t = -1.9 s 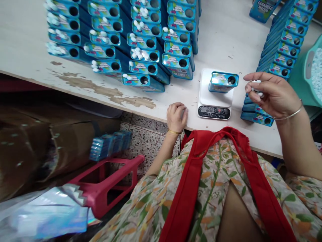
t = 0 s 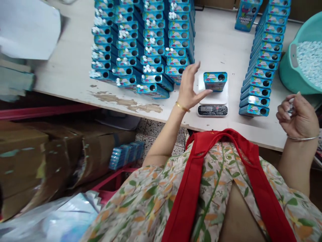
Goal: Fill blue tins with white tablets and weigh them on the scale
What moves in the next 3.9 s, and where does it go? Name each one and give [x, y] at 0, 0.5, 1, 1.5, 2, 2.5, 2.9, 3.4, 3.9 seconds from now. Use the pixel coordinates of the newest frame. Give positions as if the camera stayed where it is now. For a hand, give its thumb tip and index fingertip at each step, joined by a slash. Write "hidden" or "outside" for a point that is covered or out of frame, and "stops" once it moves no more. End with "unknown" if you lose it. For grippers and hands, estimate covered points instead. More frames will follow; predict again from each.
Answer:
blue tin: [215, 81] [215, 81] [215, 81] [215, 81] [223, 66] [244, 24] [245, 21] stops
blue tin: [175, 73] [175, 73] [175, 73] [175, 73] [175, 73] [179, 74] [182, 74] [215, 81] [214, 83]
handful of white tablets: [291, 108] [293, 110] [291, 108] [292, 107] [292, 106] [293, 106] [282, 100] [252, 108] [248, 101]
left hand: [210, 92]/[201, 74] [204, 79]/[200, 63] [192, 74]/[190, 68] [197, 76]/[198, 74] [224, 67]/[227, 58] [238, 30]/[243, 20] [183, 78]/[180, 73] [216, 86]/[216, 85] [195, 93]/[194, 91]
right hand: [290, 94]/[290, 99] [291, 99]/[293, 101] [289, 97]/[291, 100] [227, 71]/[232, 76] [284, 69]/[275, 76] [300, 96]/[292, 99] [282, 95]/[282, 91] [251, 103]/[247, 103] [241, 103]/[240, 99]

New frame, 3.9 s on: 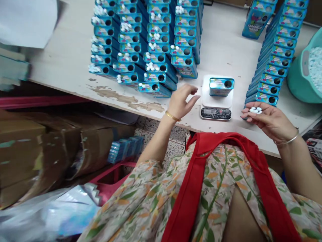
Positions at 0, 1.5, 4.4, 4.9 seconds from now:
blue tin: [221, 87] [221, 87] [255, 33] [255, 28]
left hand: [200, 96]/[199, 93] [192, 111]/[192, 108] [254, 34]/[261, 23] [193, 69]/[188, 63]
right hand: [248, 112]/[247, 106] [243, 76]/[245, 75] [294, 80]/[305, 76] unknown

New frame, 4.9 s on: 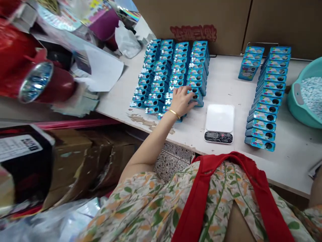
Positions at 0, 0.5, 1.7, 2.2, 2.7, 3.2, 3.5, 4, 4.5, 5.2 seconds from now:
blue tin: [195, 98] [217, 111] [218, 113] [218, 113] [218, 113] [218, 113] [218, 113] [246, 79] [245, 74] [245, 74]
blue tin: [191, 92] [191, 92] [191, 92] [191, 92] [191, 92] [191, 92] [191, 92] [191, 92] [196, 91] [224, 114]
handful of white tablets: hidden hidden [238, 111] [230, 109] [248, 108] [253, 123] [250, 127] [291, 139] [272, 139] [248, 152]
left hand: [198, 101]/[195, 97] [216, 113]/[217, 110] [198, 134]/[197, 129] [198, 135]/[197, 129] [198, 135]/[197, 129] [198, 135]/[196, 129] [208, 129]/[202, 112] [242, 81]/[247, 73] [206, 92]/[201, 88] [227, 113]/[227, 110]

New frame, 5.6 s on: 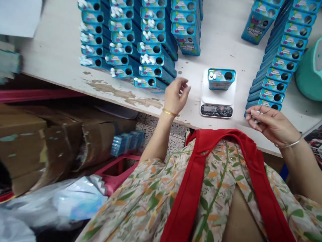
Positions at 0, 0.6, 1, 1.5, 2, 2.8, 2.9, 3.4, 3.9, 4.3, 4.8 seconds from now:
handful of white tablets: [256, 117] [245, 69] [239, 70] [239, 68] [252, 73] hidden hidden hidden hidden hidden hidden
left hand: [191, 87]/[189, 83] [194, 89]/[194, 85] [206, 86]/[205, 74] [227, 89]/[228, 73] [184, 88]/[183, 76] [191, 89]/[192, 83] [192, 89]/[193, 83] [192, 91]/[193, 87] [191, 91]/[193, 89] [211, 99]/[210, 80] [212, 87]/[211, 71]
right hand: [250, 113]/[248, 113] [224, 75]/[232, 75] [222, 81]/[225, 73] [224, 80]/[228, 70] [245, 60]/[242, 68] [225, 76]/[226, 73] [224, 76]/[226, 71] [230, 67]/[220, 63] [244, 46]/[235, 43] [263, 74]/[259, 66] [225, 74]/[219, 58]

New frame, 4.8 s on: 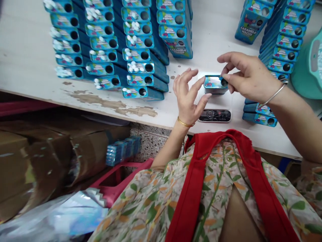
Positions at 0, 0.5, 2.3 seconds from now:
blue tin: [176, 40] [176, 40] [200, 52]
left hand: [209, 96]/[207, 78] [183, 97]/[181, 86] [202, 58]/[197, 56]
right hand: [222, 81]/[215, 65] [239, 70]/[247, 63] [299, 78]/[303, 80]

